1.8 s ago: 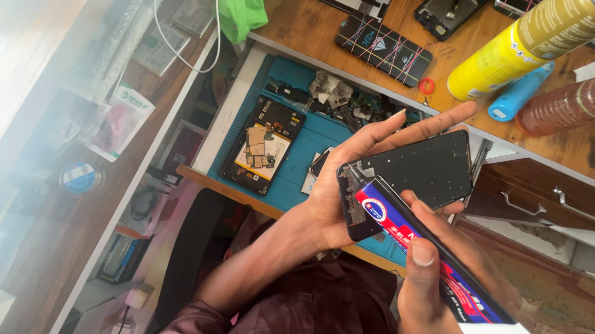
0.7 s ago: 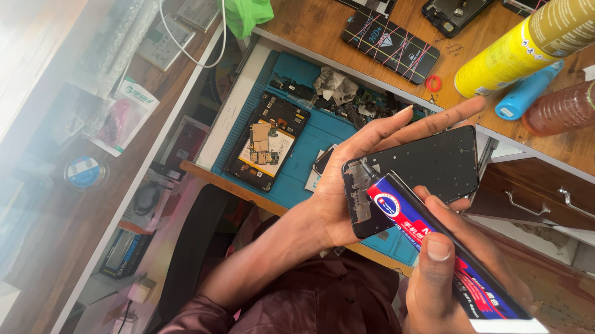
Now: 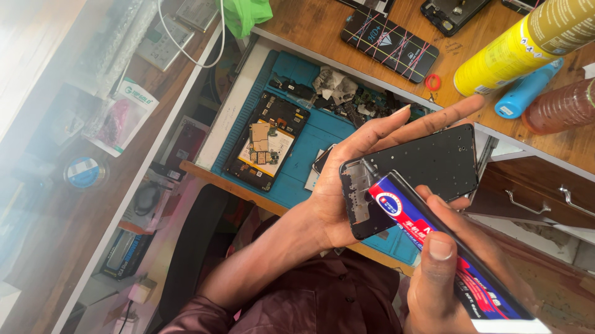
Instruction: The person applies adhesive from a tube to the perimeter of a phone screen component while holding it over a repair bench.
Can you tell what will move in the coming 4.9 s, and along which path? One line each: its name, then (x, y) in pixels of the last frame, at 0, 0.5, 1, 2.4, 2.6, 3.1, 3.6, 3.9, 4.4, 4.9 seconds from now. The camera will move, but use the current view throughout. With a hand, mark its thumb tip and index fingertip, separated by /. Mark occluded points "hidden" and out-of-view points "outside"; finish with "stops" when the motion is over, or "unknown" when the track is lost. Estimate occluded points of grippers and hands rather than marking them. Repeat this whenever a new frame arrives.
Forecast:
blue and red adhesive tube: (449, 251) (450, 252) (454, 249) (465, 248) (462, 249) (471, 246) (471, 248) (473, 247) (479, 244) (480, 243)
right hand: (431, 238)/(440, 210) (432, 237)/(439, 211) (440, 235)/(443, 208) (456, 239)/(455, 211) (453, 239)/(454, 209) (464, 231)/(460, 210) (463, 236)/(460, 213) (468, 233)/(462, 209) (477, 233)/(470, 207) (477, 234)/(467, 208)

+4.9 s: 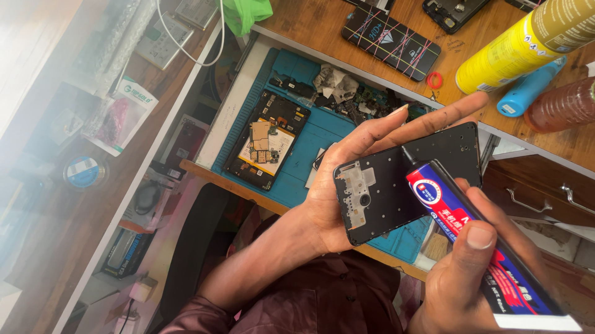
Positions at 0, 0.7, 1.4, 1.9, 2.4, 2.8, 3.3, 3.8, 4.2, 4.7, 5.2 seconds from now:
black phone screen frame: (408, 183) (405, 184) (403, 185) (402, 186) (400, 188) (399, 189) (398, 194) (398, 216) (381, 211) (384, 204) (386, 204)
blue and red adhesive tube: (483, 242) (486, 243) (485, 243) (492, 242) (497, 242) (498, 242) (515, 252) (565, 218) (547, 239) (482, 259) (477, 251)
left hand: (393, 106)/(467, 111) (388, 106)/(467, 110) (386, 108)/(467, 108) (385, 109)/(466, 109) (380, 109)/(464, 109) (380, 110)/(463, 116) (378, 115)/(455, 109) (372, 131)/(453, 156) (367, 135)/(444, 152) (390, 123)/(470, 122) (389, 125)/(465, 123)
right hand: (481, 233)/(470, 206) (485, 230)/(474, 208) (485, 238)/(471, 213) (491, 238)/(480, 210) (497, 239)/(485, 215) (495, 238)/(485, 215) (524, 248)/(521, 215) (536, 260)/(542, 224) (516, 269)/(534, 232) (508, 266)/(509, 225) (486, 272)/(485, 240)

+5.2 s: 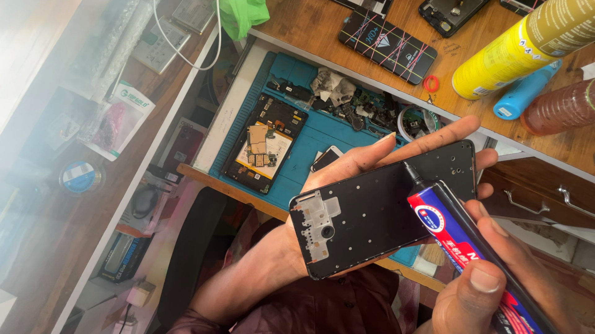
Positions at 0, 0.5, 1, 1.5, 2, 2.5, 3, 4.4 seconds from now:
blue and red adhesive tube: (477, 258) (483, 257) (485, 258) (495, 256) (489, 259) (496, 255) (498, 256) (506, 255)
left hand: (386, 130)/(465, 128) (382, 131)/(464, 130) (381, 125)/(470, 127) stops
right hand: (485, 280)/(485, 246) (489, 277)/(493, 240) (499, 270)/(498, 234) (508, 273)/(502, 237) (502, 269)/(497, 232) (517, 253)/(515, 220) (505, 270)/(504, 232) (514, 264)/(513, 228)

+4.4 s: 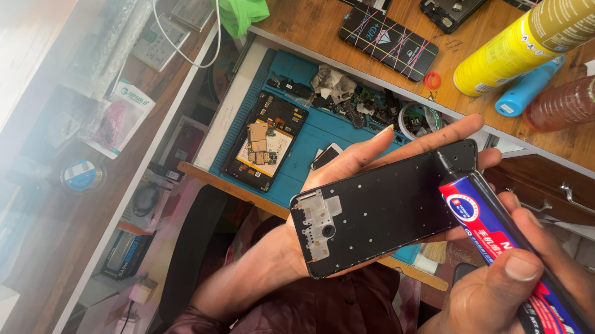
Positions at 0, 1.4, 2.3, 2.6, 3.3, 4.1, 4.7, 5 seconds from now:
left hand: (381, 118)/(472, 122) (381, 121)/(471, 125) (374, 122)/(469, 126) (374, 121)/(468, 125) (375, 122)/(469, 125) (367, 131)/(450, 132) (375, 125)/(463, 131) (370, 137)/(448, 139)

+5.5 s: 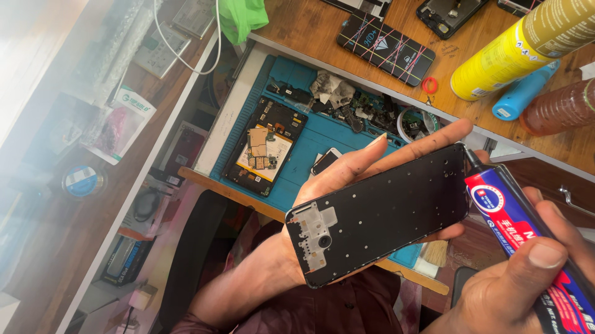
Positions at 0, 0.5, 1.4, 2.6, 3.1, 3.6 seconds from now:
left hand: (368, 143)/(447, 145) (372, 139)/(455, 138) (371, 133)/(446, 125) (374, 134)/(446, 130) (378, 132)/(453, 121) (362, 120)/(448, 126)

